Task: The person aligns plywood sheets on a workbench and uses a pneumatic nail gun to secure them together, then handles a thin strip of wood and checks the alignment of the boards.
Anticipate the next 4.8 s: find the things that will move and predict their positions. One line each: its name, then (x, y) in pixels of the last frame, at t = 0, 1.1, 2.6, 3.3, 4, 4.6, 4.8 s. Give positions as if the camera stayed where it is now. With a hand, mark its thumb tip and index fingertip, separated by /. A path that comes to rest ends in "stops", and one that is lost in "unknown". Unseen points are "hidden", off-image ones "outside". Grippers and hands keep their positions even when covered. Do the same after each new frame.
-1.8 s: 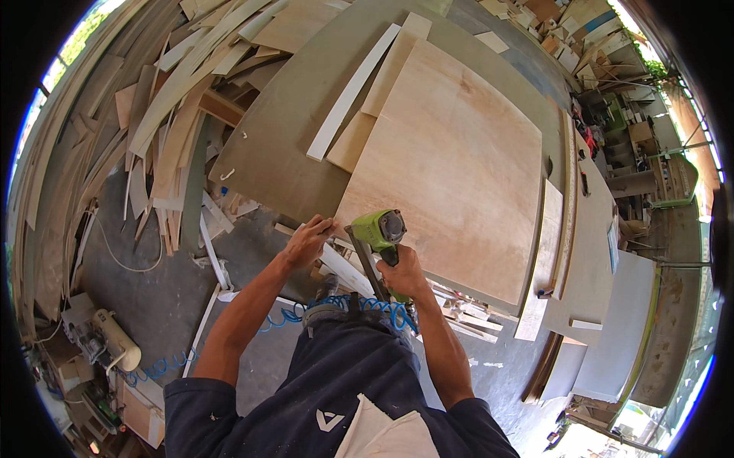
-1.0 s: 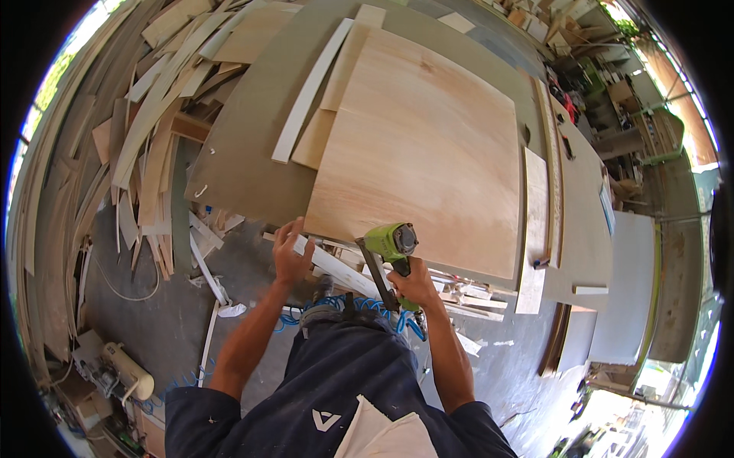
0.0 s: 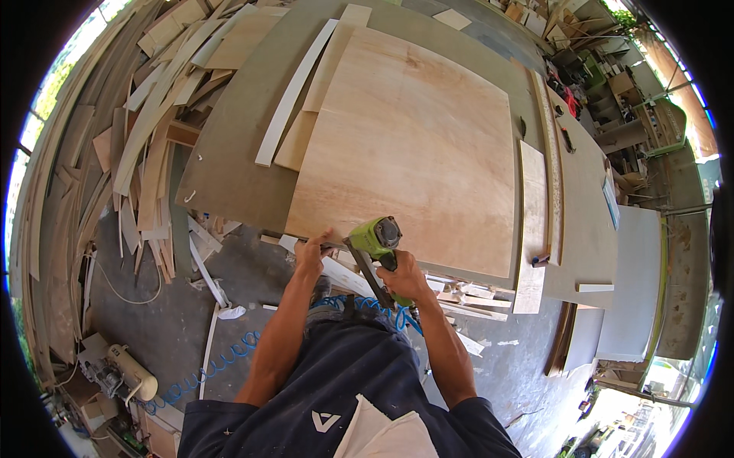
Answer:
green pneumatic nail gun: (376, 248) (406, 263) (421, 254) (451, 272) (454, 269) (454, 263) (453, 260)
left hand: (330, 230)/(323, 230) (327, 230)/(324, 230) (370, 241)/(366, 242) (386, 248)/(379, 248) (402, 249)/(399, 250) (404, 249)/(397, 248) (402, 249)/(392, 245)
right hand: (381, 268)/(383, 265) (408, 279)/(408, 274) (423, 271)/(422, 267) (451, 288)/(450, 285) (457, 286)/(454, 279) (456, 279)/(455, 275) (455, 277)/(455, 270)

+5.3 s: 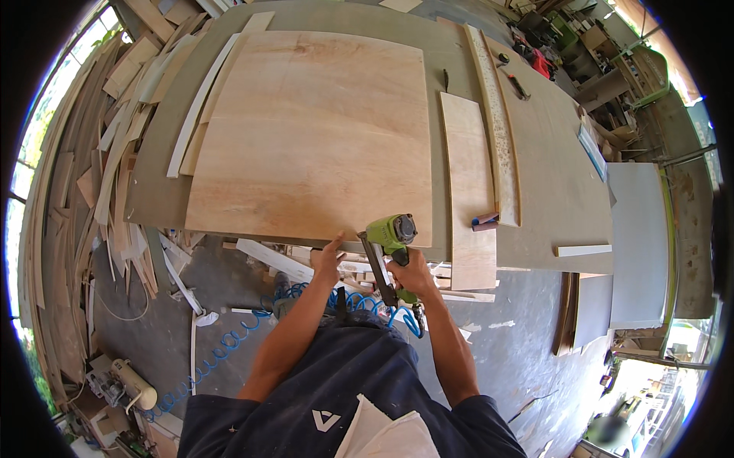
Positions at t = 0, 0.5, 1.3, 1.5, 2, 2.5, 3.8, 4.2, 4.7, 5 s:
green pneumatic nail gun: (390, 245) (391, 244) (392, 234) (407, 240) (432, 252) (422, 247) (480, 244) (483, 252) (486, 251) (492, 254)
left hand: (340, 235)/(335, 235) (344, 231)/(338, 233) (339, 230)/(336, 230) (338, 230)/(334, 229) (371, 233)/(368, 234) (370, 233)/(368, 234) (373, 231)/(369, 235) (373, 233)/(365, 244) (251, 235)/(255, 243) (195, 216)/(178, 222)
right hand: (390, 264)/(392, 263) (393, 260)/(394, 255) (394, 249)/(394, 246) (405, 257)/(405, 251) (430, 268)/(430, 267) (423, 262)/(424, 250) (476, 251)/(476, 254) (490, 255)/(487, 254) (493, 260)/(490, 270) (421, 237)/(436, 230)

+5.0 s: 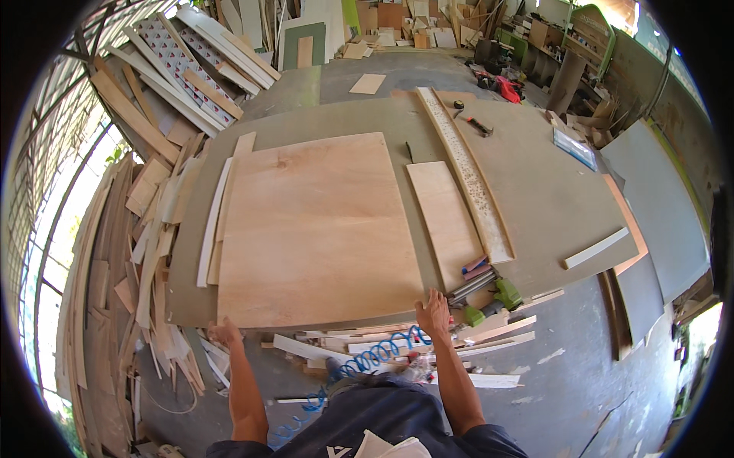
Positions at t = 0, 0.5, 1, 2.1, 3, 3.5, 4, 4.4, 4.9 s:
large plywood panel: (315, 229) (315, 235) (297, 241) (138, 366) (156, 397) (228, 373) (248, 359) (251, 349) (273, 351)
left hand: (227, 317)/(213, 323) (219, 301)/(217, 305) (211, 307)/(217, 318) (188, 450)/(187, 436) (233, 424)/(247, 425) (245, 451)/(259, 453) (232, 449)/(241, 453) (243, 419)/(248, 422) (215, 318)/(215, 317)
right hand: (421, 301)/(434, 291) (415, 288)/(427, 292) (428, 257)/(443, 270) (166, 307)/(195, 281) (169, 400)/(168, 388) (231, 369)/(236, 361) (257, 349)/(261, 344) (277, 364)/(277, 359) (328, 324)/(330, 319)

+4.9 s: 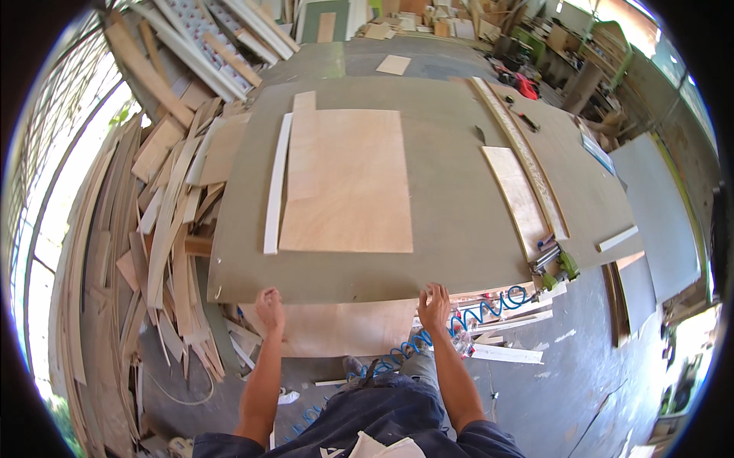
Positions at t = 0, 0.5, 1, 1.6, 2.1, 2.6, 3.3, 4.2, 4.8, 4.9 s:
smaller plywood sheet: (350, 180) (350, 180) (352, 177) (353, 179) (352, 180) (352, 178) (397, 210) stops
narrow plywood strip: (302, 143) (302, 143) (303, 141) (278, 169) (282, 180) (280, 185) (331, 225) (335, 220) stops
long thin white strip: (275, 181) (275, 181) (278, 161) (250, 198) (254, 225) (250, 236) stops
left hand: (275, 292)/(273, 290) (292, 218)/(262, 220) (306, 192)/(269, 179) (282, 231)/(250, 218) (289, 249)/(267, 237) (287, 238)/(267, 229) (374, 321)/(344, 291) (374, 316)/(368, 285) stops
right hand: (423, 292)/(426, 287) (375, 262)/(401, 235) (375, 264)/(399, 238) (383, 258)/(404, 234) (403, 249)/(421, 228) (402, 237)/(422, 220) (468, 271)/(480, 248) (468, 278)/(480, 254) (468, 272)/(479, 250) (467, 272)/(478, 250)

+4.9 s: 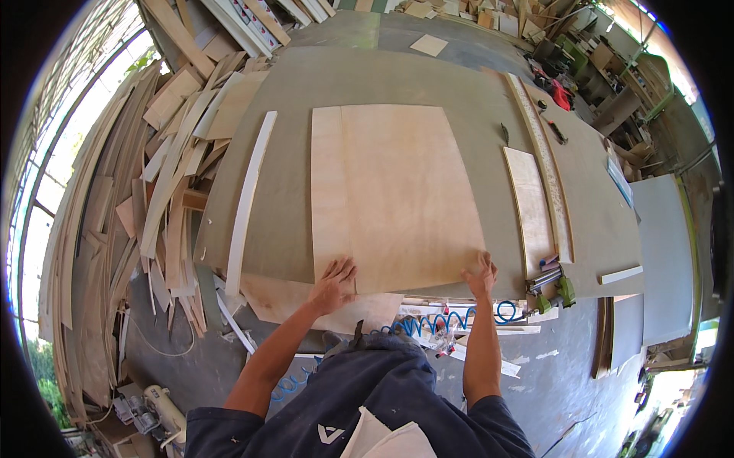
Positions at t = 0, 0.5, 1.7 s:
smaller plywood sheet: (407, 196) (412, 195) (407, 174)
narrow plywood strip: (330, 195) (330, 199) (333, 167)
left hand: (357, 297)/(355, 266) (325, 291)/(328, 293) (308, 229)/(283, 224)
right hand: (463, 274)/(479, 253) (461, 276)/(479, 256) (430, 267)/(446, 245)

